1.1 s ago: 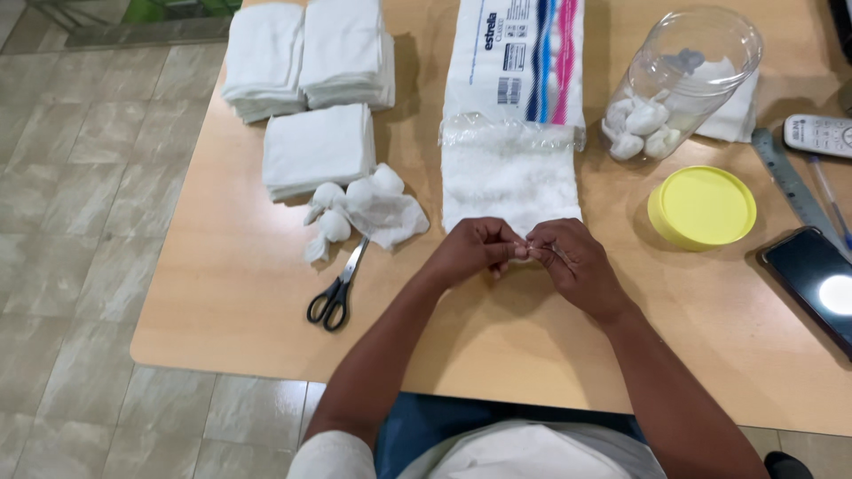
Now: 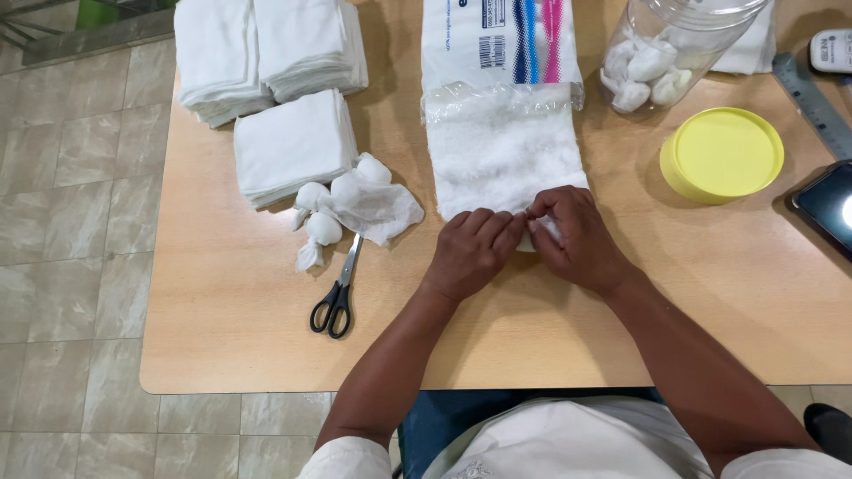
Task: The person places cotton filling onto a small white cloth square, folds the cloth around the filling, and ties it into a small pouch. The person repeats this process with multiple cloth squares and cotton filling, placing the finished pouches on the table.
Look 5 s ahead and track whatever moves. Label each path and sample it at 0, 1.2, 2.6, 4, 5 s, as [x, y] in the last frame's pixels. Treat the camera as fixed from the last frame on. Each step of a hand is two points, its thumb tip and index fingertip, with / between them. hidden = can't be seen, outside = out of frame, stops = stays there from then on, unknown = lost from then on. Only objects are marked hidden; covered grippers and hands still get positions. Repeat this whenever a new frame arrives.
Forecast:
white cloth pouch with cotton filling: [531, 233] [506, 227] [504, 233] [538, 247] [497, 227]
left hand: [519, 228]/[520, 220] [488, 209]/[484, 218] [474, 233]/[466, 211] [545, 262]/[518, 208] [479, 198]/[496, 191]
right hand: [532, 224]/[536, 215] [519, 237]/[526, 236] [520, 259]/[528, 219] [564, 206]/[567, 197] [509, 198]/[514, 199]

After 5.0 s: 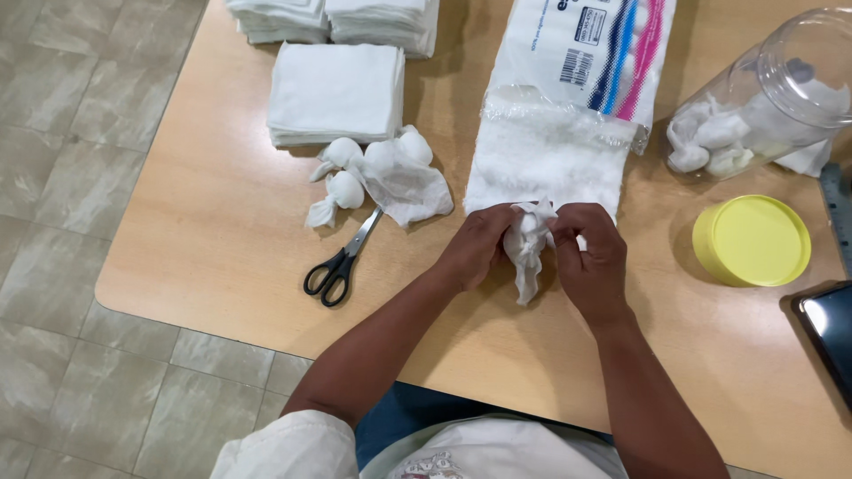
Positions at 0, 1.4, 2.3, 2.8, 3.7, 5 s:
white cloth pouch with cotton filling: [527, 243] [513, 254] [516, 257] [518, 248] [527, 229] [526, 232]
left hand: [516, 209]/[532, 206] [520, 203]/[542, 192] [518, 205]/[529, 233] [519, 191]/[535, 219] [541, 219]/[530, 214] [541, 229]/[529, 218]
right hand: [553, 220]/[559, 223] [528, 235]/[513, 236] [522, 240]/[528, 244] [537, 231]/[534, 228] [541, 239]/[547, 232] [569, 218]/[576, 212]

